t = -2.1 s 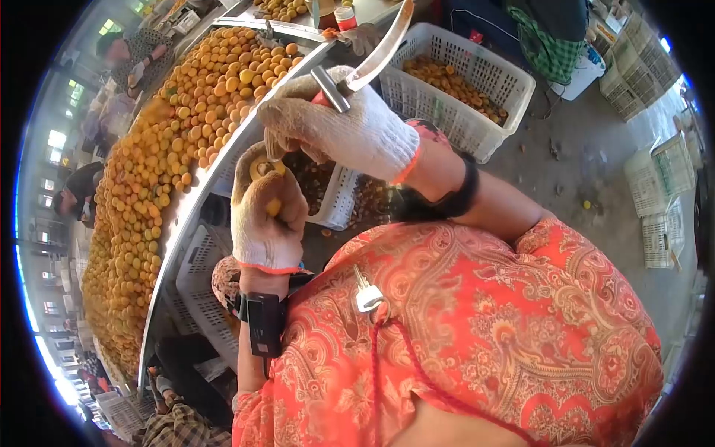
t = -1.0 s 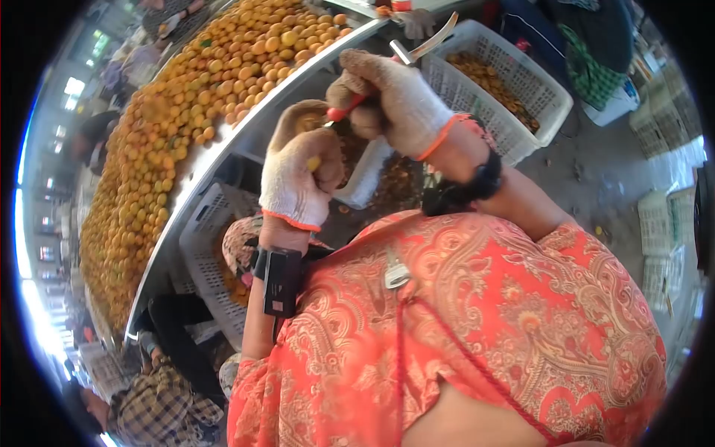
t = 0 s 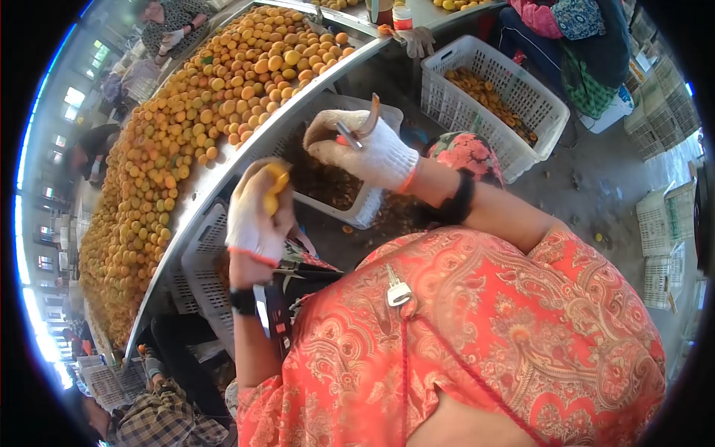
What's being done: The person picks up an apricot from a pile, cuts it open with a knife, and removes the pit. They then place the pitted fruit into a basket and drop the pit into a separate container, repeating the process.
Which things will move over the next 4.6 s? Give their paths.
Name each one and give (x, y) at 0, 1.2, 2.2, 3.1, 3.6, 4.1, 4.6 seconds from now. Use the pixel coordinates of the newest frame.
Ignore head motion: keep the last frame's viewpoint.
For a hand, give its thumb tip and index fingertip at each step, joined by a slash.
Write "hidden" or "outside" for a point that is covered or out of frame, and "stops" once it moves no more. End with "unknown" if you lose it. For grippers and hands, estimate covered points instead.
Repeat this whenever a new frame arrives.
red-handled curved knife: (353, 135) (370, 133) (328, 124) (312, 159) (311, 155) (317, 143) (308, 140)
large orange apricot: hidden (275, 59) (285, 109) (269, 143) (285, 141) (289, 127) (293, 131)
left hand: (265, 169)/(278, 169) (277, 69)/(273, 49) (281, 118)/(276, 93) (275, 151)/(270, 125) (261, 141)/(277, 130) (268, 134)/(289, 129) (269, 129)/(297, 125)
right hand: (314, 152)/(311, 145) (368, 142)/(377, 145) (327, 138)/(337, 137) (307, 178)/(320, 168) (316, 171)/(329, 158) (315, 159)/(320, 133) (318, 160)/(321, 142)

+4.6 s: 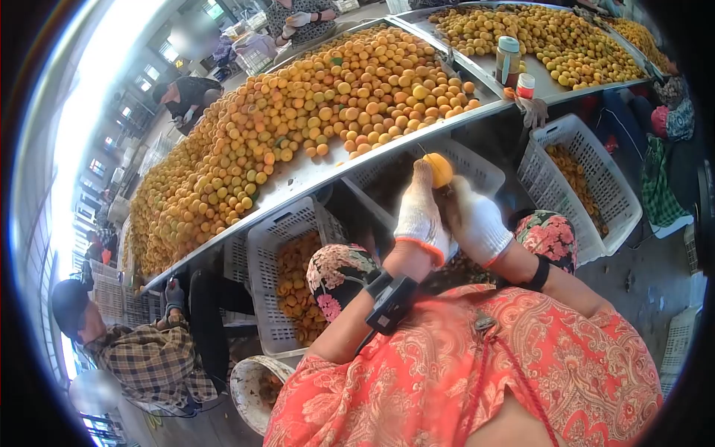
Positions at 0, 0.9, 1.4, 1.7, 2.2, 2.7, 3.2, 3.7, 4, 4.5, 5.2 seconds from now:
red-handled curved knife: (442, 181) (459, 145) (448, 155) (443, 172) (499, 140) (501, 128) (509, 168) (509, 166) (492, 183) (511, 175) (439, 249)
large orange apricot: (437, 170) hidden hidden hidden (434, 195) (438, 204) (439, 210) (441, 225) (427, 220) (418, 246) (404, 284)
left hand: (418, 159)/(440, 165) (452, 179)/(461, 167) (423, 175)/(444, 170) (421, 186)/(452, 176) (417, 173)/(456, 195) (431, 182)/(456, 177) (429, 185)/(443, 190) (432, 187)/(451, 185) (451, 225)/(439, 193) (449, 198)/(447, 176) (385, 231)/(418, 235)
right hand: (446, 202)/(451, 186) (450, 153)/(447, 164) (443, 164)/(441, 162) (437, 191)/(446, 185) (481, 145)/(477, 150) (485, 140)/(486, 147) (466, 167)/(471, 173) (485, 149)/(486, 183) (485, 148)/(492, 185) (490, 144)/(492, 178) (425, 259)/(404, 229)

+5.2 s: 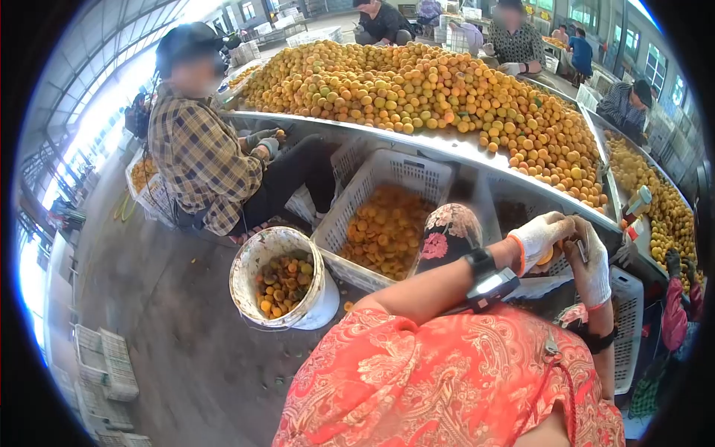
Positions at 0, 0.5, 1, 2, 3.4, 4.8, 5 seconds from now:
red-handled curved knife: (581, 246) (572, 250) (584, 222) (573, 244) (555, 268) (582, 232) (578, 231)
large orange apricot: (544, 255) (549, 248) (553, 241) (534, 197) hidden hidden hidden
orange apricot: hidden hidden hidden hidden (512, 157) (590, 205) (590, 207)
left hand: (570, 211)/(572, 232) (567, 213)/(569, 242) (560, 213)/(560, 229) (530, 171)/(539, 189) (512, 163)/(511, 159) (592, 208)/(590, 200) (591, 204)/(589, 205)
right hand: (570, 246)/(571, 221) (566, 248)/(569, 220) (571, 219)/(571, 214) (562, 240)/(560, 243) (557, 274)/(557, 277) (580, 238)/(578, 247) (574, 238)/(574, 243)

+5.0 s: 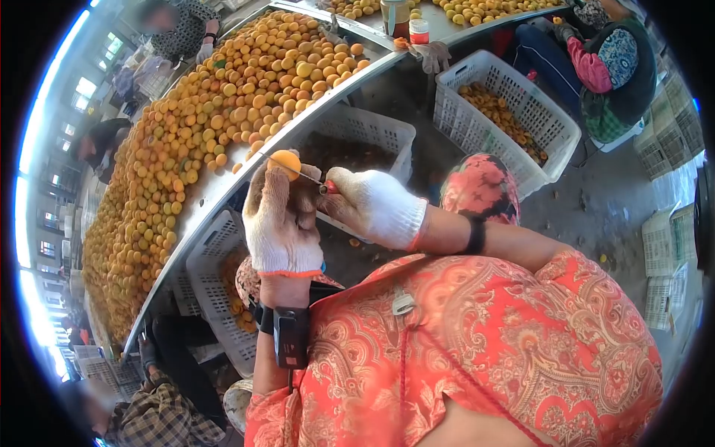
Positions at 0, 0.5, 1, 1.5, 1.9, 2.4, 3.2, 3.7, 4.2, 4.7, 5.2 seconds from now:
red-handled curved knife: (320, 183) (324, 172) (325, 171) (329, 170) (337, 171) (343, 181) (340, 141) (347, 139) (338, 144) (296, 179) (312, 157)
orange apricot: (285, 164) (292, 154) (301, 150) (305, 146) (319, 150) (278, 157) (321, 185) (331, 177) (323, 182) (283, 186) (306, 187)
left hand: (274, 170)/(287, 155) (277, 161)/(293, 141) (289, 160)/(306, 141) (297, 156)/(297, 129) (324, 156)/(317, 137) (283, 160)/(278, 147) (330, 195)/(323, 161) (347, 185)/(347, 176) (320, 178)/(327, 173) (274, 189)/(294, 169) (304, 198)/(311, 182)
right hand: (320, 203)/(333, 195) (322, 194)/(336, 183) (322, 191)/(336, 177) (325, 189)/(338, 175) (331, 190)/(345, 179) (342, 201)/(353, 203) (335, 170)/(326, 177) (348, 160)/(343, 157) (333, 162)/(334, 167) (302, 208)/(311, 183) (310, 187)/(315, 173)

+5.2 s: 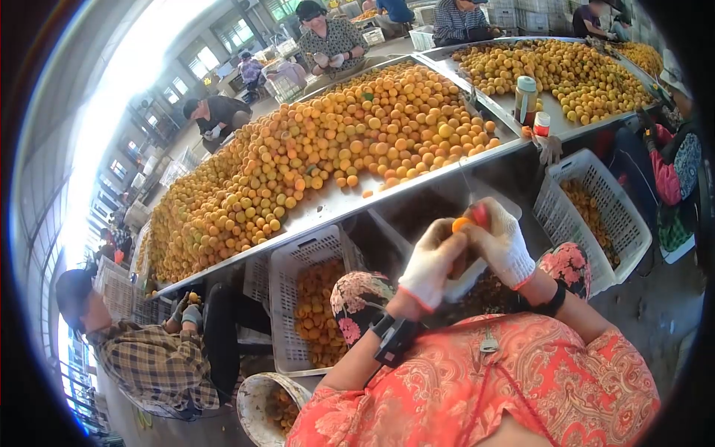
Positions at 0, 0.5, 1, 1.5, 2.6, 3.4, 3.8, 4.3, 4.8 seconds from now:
red-handled curved knife: (474, 206) (473, 203) (465, 204) (477, 206) (460, 213) (474, 220) stops
left hand: (458, 233)/(463, 224) (454, 228)/(458, 231) (444, 221)/(452, 233) (300, 226)/(300, 222) (448, 207)/(443, 181) (459, 203)/(450, 184) (456, 203)/(446, 185) (456, 202)/(449, 186) (455, 197)/(457, 190)
right hand: (466, 227)/(471, 218) (466, 220)/(463, 227) (463, 223)/(464, 216) (475, 220)/(476, 218) (463, 227)/(467, 232) (472, 232)/(474, 240) (471, 235)/(471, 243) (469, 236)/(465, 252) (471, 232)/(469, 245)

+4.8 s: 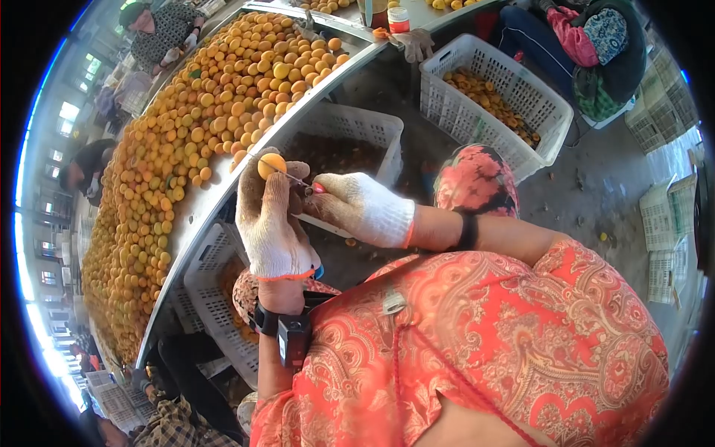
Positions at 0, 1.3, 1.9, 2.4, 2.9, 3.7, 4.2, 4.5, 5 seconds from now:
red-handled curved knife: (308, 187) (314, 178) (324, 168) (327, 137) (324, 126) (312, 86) (327, 93) (317, 101) (375, 61)
small orange apricot: (271, 167) (292, 162) (274, 173) (316, 176) (319, 163) (317, 159) (316, 157) (310, 176) (336, 180)
left hand: (266, 170)/(271, 155) (275, 160)/(296, 153) (263, 173)/(278, 164) (324, 176)/(317, 156) (326, 162)/(325, 163) (292, 120)/(320, 120) (296, 145)/(325, 171) (284, 171)/(311, 162) (329, 176)/(334, 158)
right hand: (312, 201)/(321, 213) (316, 196)/(318, 197) (317, 197)/(328, 190) (317, 158)/(323, 158) (313, 139)/(316, 151) (302, 106)/(311, 111) (310, 115)/(314, 126) (296, 128)/(304, 132) (331, 55)/(324, 88)

